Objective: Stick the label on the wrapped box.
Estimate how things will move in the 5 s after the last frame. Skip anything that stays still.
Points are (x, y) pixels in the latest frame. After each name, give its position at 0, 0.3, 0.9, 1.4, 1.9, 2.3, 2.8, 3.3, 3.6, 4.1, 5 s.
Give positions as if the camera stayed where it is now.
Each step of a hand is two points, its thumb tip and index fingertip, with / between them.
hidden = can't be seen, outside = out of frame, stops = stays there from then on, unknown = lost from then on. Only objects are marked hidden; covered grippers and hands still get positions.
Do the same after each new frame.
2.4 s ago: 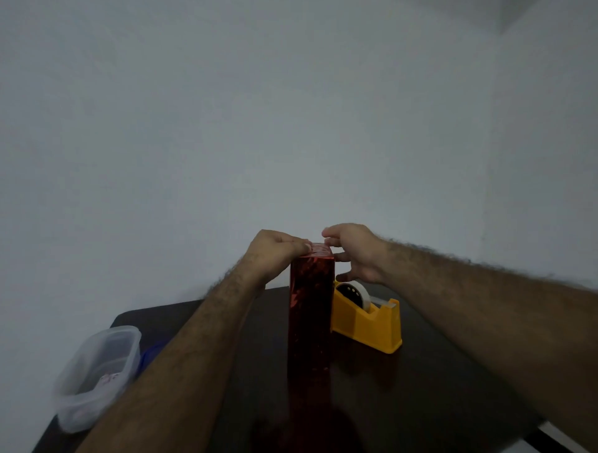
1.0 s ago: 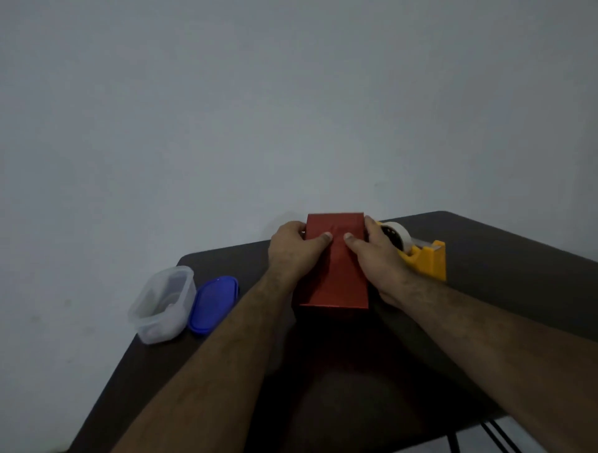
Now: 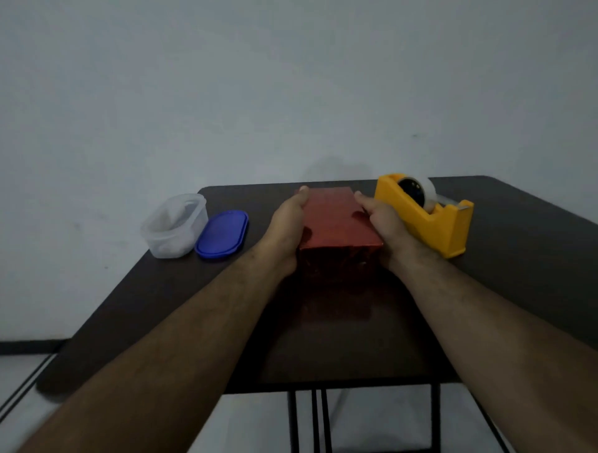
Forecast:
red gift-wrapped box: (336, 234) (334, 232) (323, 227) stops
white floral gift label: hidden hidden hidden hidden hidden hidden hidden hidden hidden (160, 183) (300, 203)
white label backing paper: hidden hidden hidden hidden hidden hidden hidden hidden hidden (160, 183) (300, 203)
clear plastic container: (175, 226) (175, 226) (175, 226) (175, 226) (169, 215) (172, 229) (179, 233) (186, 234) (186, 233) (180, 221) (181, 226)
left hand: (306, 189)/(325, 208) (309, 189)/(329, 210) (262, 179)/(268, 179) (174, 196)/(162, 187) (168, 207)/(152, 195) (150, 224)/(144, 214) (151, 224)/(147, 212) (150, 221)/(150, 211) (148, 221)/(147, 211) (148, 196)/(129, 187) (285, 218)/(276, 193)
right hand: (353, 194)/(337, 204) (353, 196)/(339, 199) (338, 183)/(330, 174) (261, 260)/(270, 229) (239, 245)/(245, 216) (177, 210)/(168, 208) unknown

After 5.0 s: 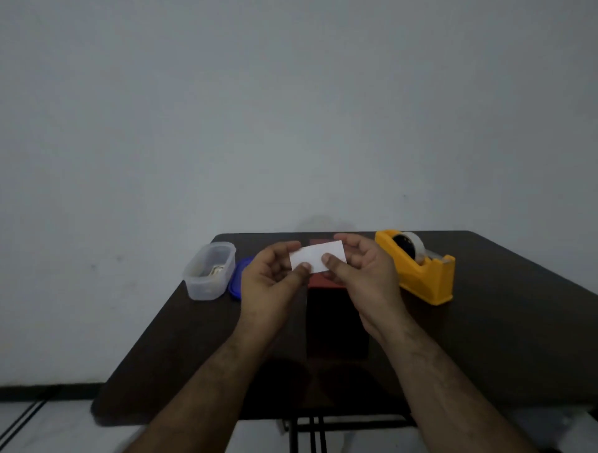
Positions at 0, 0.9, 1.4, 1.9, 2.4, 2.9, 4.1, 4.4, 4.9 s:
white floral gift label: (318, 257) (330, 305) (335, 308) (334, 316) (293, 303) (317, 262) (276, 191) (282, 179) (306, 186)
white label backing paper: (318, 257) (324, 296) (327, 298) (326, 306) (264, 297) (240, 271) (254, 315) (258, 326) (258, 326)
left hand: (306, 269)/(299, 248) (337, 316)/(337, 308) (336, 320)/(342, 316) (329, 319)/(333, 321) (245, 311)/(248, 319) (235, 285)/(237, 290) (283, 212)/(290, 211) (297, 206)/(302, 200) (280, 204)/(285, 213)
right hand: (326, 259)/(335, 239) (346, 322)/(345, 312) (342, 325)/(337, 314) (339, 327)/(335, 316) (313, 305)/(309, 297) (337, 252)/(340, 247) (299, 213)/(296, 221) (297, 201)/(292, 203) (323, 199)/(324, 202)

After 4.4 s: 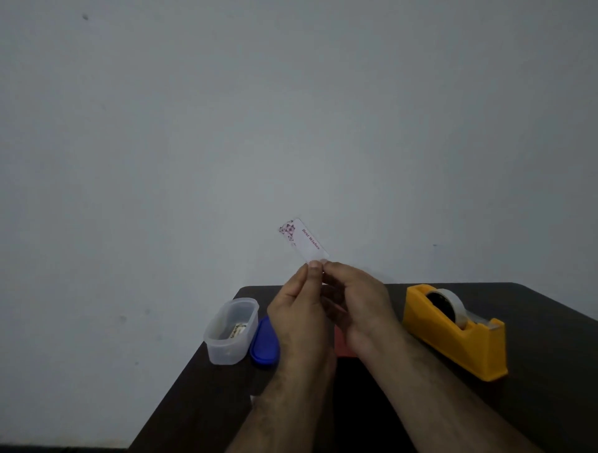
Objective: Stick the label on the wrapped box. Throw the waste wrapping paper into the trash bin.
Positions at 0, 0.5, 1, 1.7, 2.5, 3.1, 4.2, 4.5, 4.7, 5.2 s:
white floral gift label: (304, 241) (329, 245) (347, 279) (359, 302) (359, 310) stops
blue plastic lid: (264, 342) (264, 342) (264, 342) (264, 342) (264, 342) (264, 342) (264, 342) (262, 344) (268, 328) (262, 305)
left hand: (319, 268)/(325, 262) (303, 264)/(308, 272) (327, 275)/(325, 281) (342, 296)/(327, 281) (344, 302)/(335, 284) (350, 306)/(353, 304) (278, 290)/(282, 280) (235, 325)/(213, 301) (238, 332)/(207, 308) (239, 328)/(220, 313)
right hand: (319, 263)/(315, 264) (346, 259)/(348, 261) (367, 275)/(369, 279) (377, 298)/(391, 305) (375, 305)/(387, 309) (372, 306)/(368, 305) (316, 294)/(314, 286) (262, 337)/(272, 335) (252, 348)/(276, 341) (258, 310)/(264, 298)

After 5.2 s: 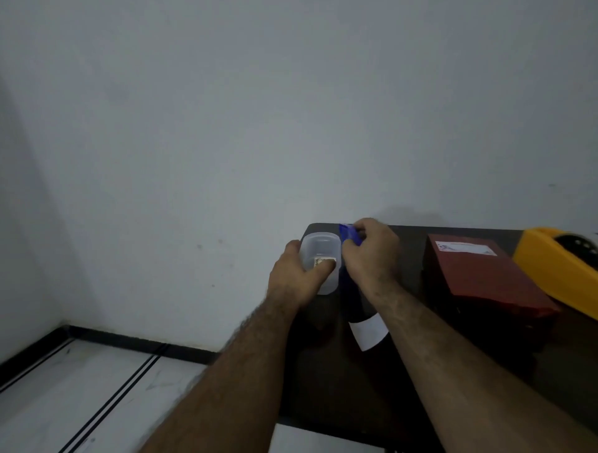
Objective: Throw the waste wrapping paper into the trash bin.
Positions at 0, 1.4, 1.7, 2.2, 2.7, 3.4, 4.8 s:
red gift-wrapped box: (484, 281) (484, 281) (484, 281) (484, 281) (484, 281) (484, 281) (463, 237)
white floral gift label: (465, 248) (465, 248) (465, 248) (465, 248) (465, 248) (465, 248) (454, 220)
clear plastic container: (320, 262) (328, 276) (328, 276) (328, 278) (331, 277) (322, 247) (322, 244)
blue plastic lid: (350, 237) (328, 253) (327, 254) (329, 255) (329, 251) (323, 226) (322, 227)
left hand: (329, 257)/(305, 242) (322, 235)/(326, 228) (329, 235)/(328, 232) (326, 238)/(326, 235) (305, 238)/(302, 260) (313, 230)/(310, 237) (456, 239)/(449, 243)
right hand: (346, 241)/(352, 230) (343, 252)/(336, 249) (345, 247)/(348, 232) (347, 250)/(348, 237) (360, 250)/(357, 272) (336, 229)/(345, 234) (488, 232)/(485, 239)

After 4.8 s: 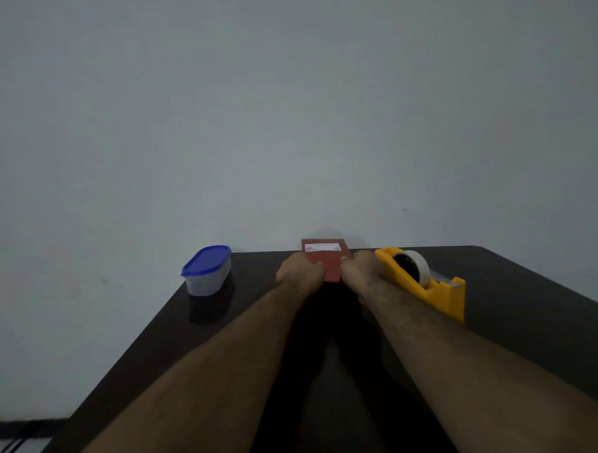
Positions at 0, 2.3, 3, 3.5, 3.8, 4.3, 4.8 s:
white label backing paper: (219, 376) (219, 376) (254, 373) (280, 372) (344, 269) (381, 165) (453, 4)
yellow tape dispenser: (423, 284) (495, 264) stops
left hand: (319, 265)/(317, 268) (456, 279)/(458, 275) (230, 394)/(228, 386) (269, 365)/(274, 362) (339, 281)/(348, 272) (376, 161)/(378, 159) (449, 6)/outside
right hand: (345, 256)/(347, 262) (498, 293)/(515, 278) (270, 379)/(267, 357) (283, 390)/(286, 340) (342, 278)/(341, 265) (385, 169)/(383, 158) (457, 6)/(452, 4)

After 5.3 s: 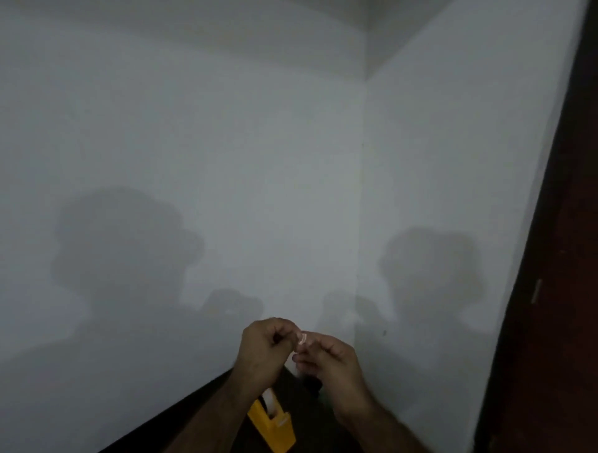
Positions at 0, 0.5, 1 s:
white label backing paper: (301, 340) (393, 295) (360, 333)
left hand: (290, 341)/(302, 341) (395, 293)/(399, 294) (358, 329)/(360, 330)
right hand: (307, 344)/(296, 339) (400, 294)/(393, 293) (363, 330)/(362, 334)

